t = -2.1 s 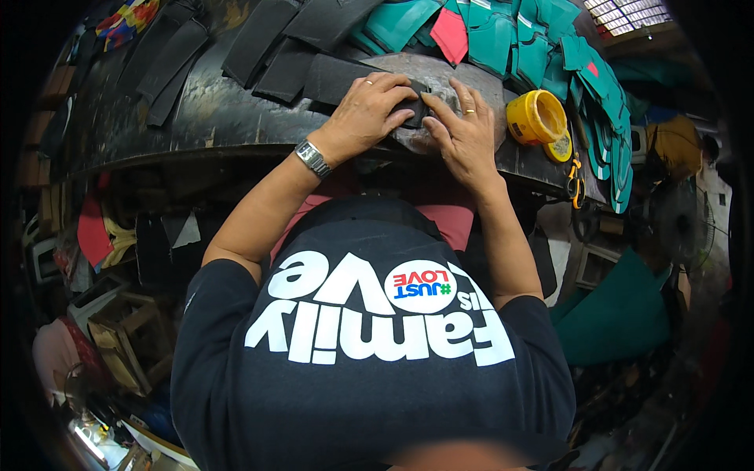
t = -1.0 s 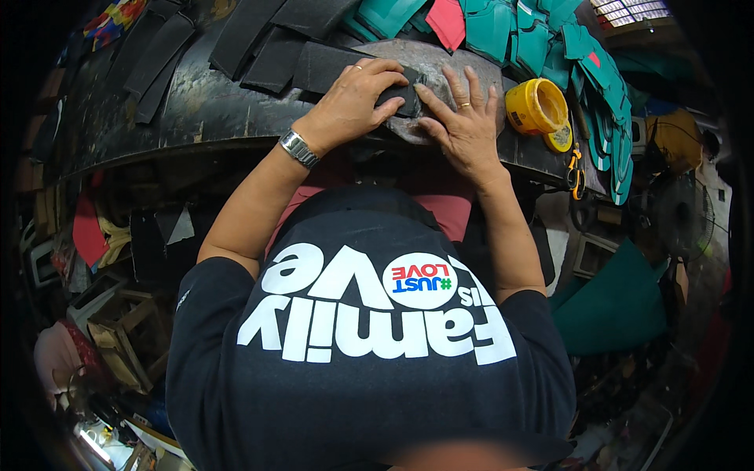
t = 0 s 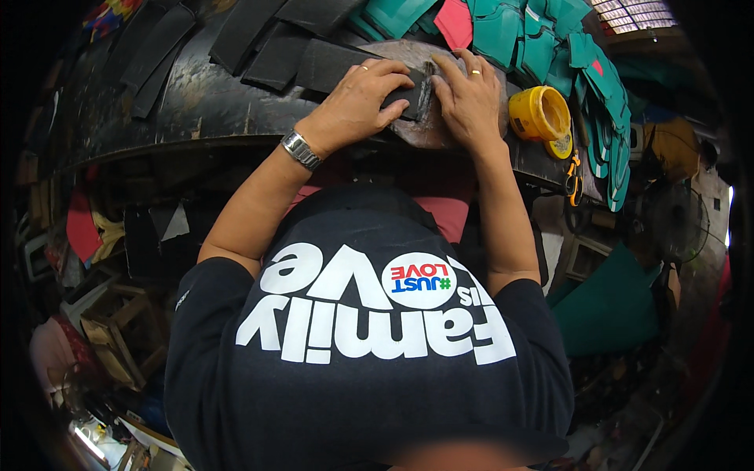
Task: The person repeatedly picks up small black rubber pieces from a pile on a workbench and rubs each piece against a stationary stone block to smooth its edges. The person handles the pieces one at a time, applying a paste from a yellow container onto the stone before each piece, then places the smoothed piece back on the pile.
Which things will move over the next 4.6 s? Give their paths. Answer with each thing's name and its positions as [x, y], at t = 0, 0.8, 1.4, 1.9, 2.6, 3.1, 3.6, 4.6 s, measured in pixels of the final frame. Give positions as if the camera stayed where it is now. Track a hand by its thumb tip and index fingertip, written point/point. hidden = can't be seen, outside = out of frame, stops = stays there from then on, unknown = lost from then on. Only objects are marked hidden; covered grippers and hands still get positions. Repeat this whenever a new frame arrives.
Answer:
stack of black rubber pieces: [360, 77] [363, 77] [362, 77] [364, 80] [365, 79] [381, 57] [368, 77] [366, 80]
left hand: [402, 105]/[409, 82] [397, 82]/[405, 68] [376, 76]/[379, 50] [378, 78]/[382, 52] [385, 78]/[384, 51] [394, 69]/[426, 44] [380, 119]/[387, 109] [401, 92]/[402, 72]
right hand: [435, 81]/[433, 60] [425, 151]/[426, 125] [498, 112]/[507, 95] [564, 94]/[573, 99] [412, 147]/[411, 118] [538, 108]/[546, 103] [551, 106]/[567, 113] [430, 108]/[424, 87]

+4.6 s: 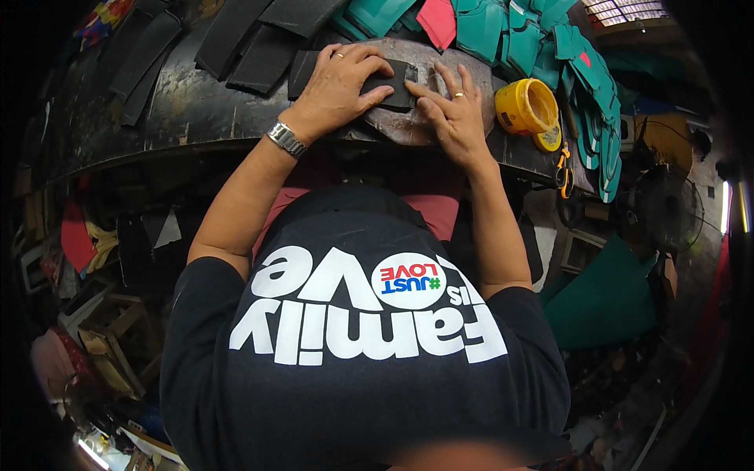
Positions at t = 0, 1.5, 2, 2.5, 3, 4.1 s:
stack of black rubber pieces: [351, 80] outside [292, 3] stops
stack of black rubber pieces: [145, 54] [145, 54] [135, 61] [139, 59] [172, 12] [361, 73]
left hand: [386, 90]/[386, 71] outside [193, 26]/[179, 15] [182, 27]/[173, 24] outside [406, 123]/[409, 90]
right hand: [415, 105]/[409, 85] [433, 81]/[458, 52] [432, 84]/[461, 54] [432, 87]/[462, 54] [505, 107]/[516, 84] [492, 133]/[497, 135]

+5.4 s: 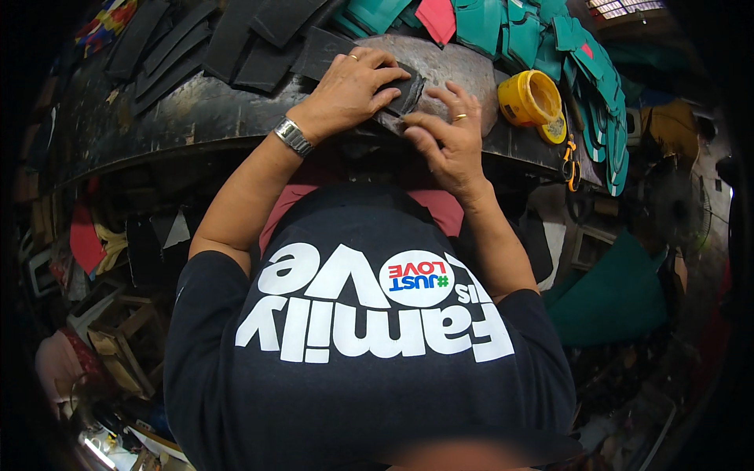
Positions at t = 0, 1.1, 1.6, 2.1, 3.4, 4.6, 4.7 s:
stack of black rubber pieces: [358, 71] [362, 39] [344, 74] [344, 85] [341, 86] [271, 14] [271, 14]
left hand: [394, 94]/[405, 73] [375, 56]/[390, 41] [395, 98]/[395, 68] [389, 103]/[388, 78] [367, 94]/[364, 61] [211, 23]/[198, 11] [211, 24]/[197, 11]
right hand: [403, 139]/[407, 115] [518, 96]/[533, 91] [535, 109]/[549, 114] [410, 105]/[409, 77] [423, 67]/[447, 36] [437, 67]/[463, 37] [437, 68]/[465, 37]

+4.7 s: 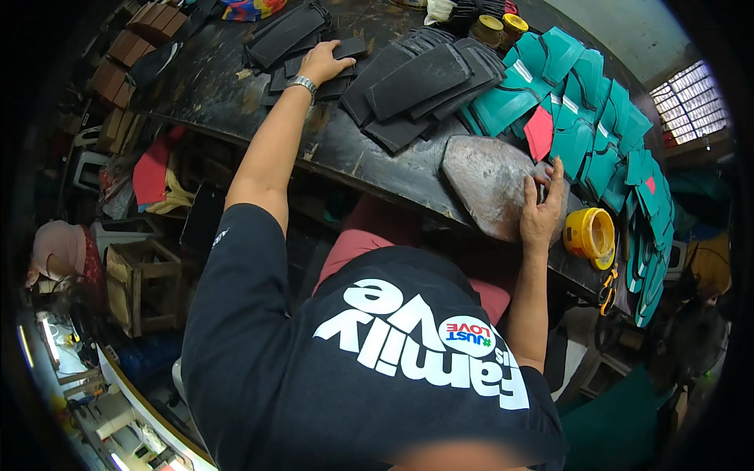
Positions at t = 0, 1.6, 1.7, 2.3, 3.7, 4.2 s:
stack of black rubber pieces: [326, 58] [460, 161] stops
left hand: [351, 59]/[341, 39] [485, 188]/[490, 162] [484, 188]/[490, 162] [480, 180]/[483, 164] stops
right hand: [526, 179]/[555, 158] [574, 211]/[592, 211] [573, 211]/[592, 212] [574, 218]/[580, 226] [494, 213]/[487, 200] [503, 185]/[506, 173]

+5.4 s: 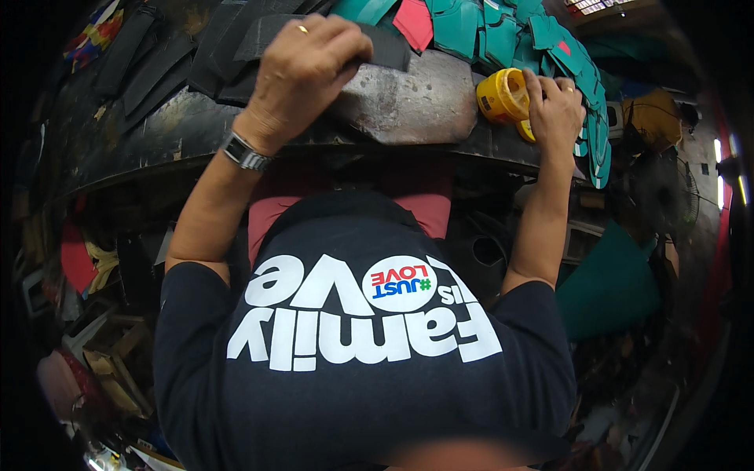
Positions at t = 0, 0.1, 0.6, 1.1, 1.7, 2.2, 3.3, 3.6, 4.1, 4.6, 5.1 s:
stack of black rubber pieces: [324, 44] [323, 73] [321, 92] [319, 92] [320, 91] [319, 95] outside stops
stack of black rubber pieces: [155, 73] [155, 73] [155, 73] [155, 73] [155, 73] [155, 73] [155, 73] [157, 75] [137, 40] [337, 87] [336, 87]
left hand: [344, 68]/[357, 56] [354, 95]/[368, 76] [367, 113]/[366, 96] [365, 112]/[364, 95] [359, 103]/[360, 90] [342, 90]/[344, 65] outside [189, 60]/[172, 42] [134, 50]/[132, 29] [365, 119]/[377, 76] [378, 119]/[382, 92]
right hand: [519, 79]/[535, 80] [514, 95]/[531, 96] [391, 106]/[392, 81] [385, 111]/[383, 86] [375, 126]/[382, 98] [384, 86]/[407, 49] [406, 90]/[431, 56] [405, 91]/[429, 54] [527, 92]/[530, 83] [499, 94]/[518, 94] [458, 113]/[461, 105]

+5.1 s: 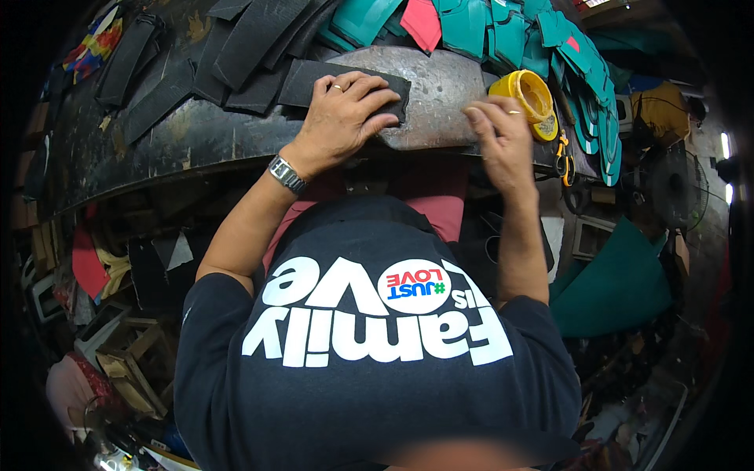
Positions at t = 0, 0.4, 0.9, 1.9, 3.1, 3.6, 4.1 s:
left hand: [389, 122]/[392, 95] [380, 109]/[385, 89] [380, 108]/[384, 90] [381, 109]/[385, 90] [367, 96]/[376, 78] [389, 127]/[392, 98] [388, 123]/[388, 97]
right hand: [469, 115]/[472, 106] [401, 107]/[402, 81] [397, 151]/[397, 122] [405, 99]/[410, 73] [536, 81]/[545, 85] [422, 112]/[419, 92] [408, 122]/[405, 101]

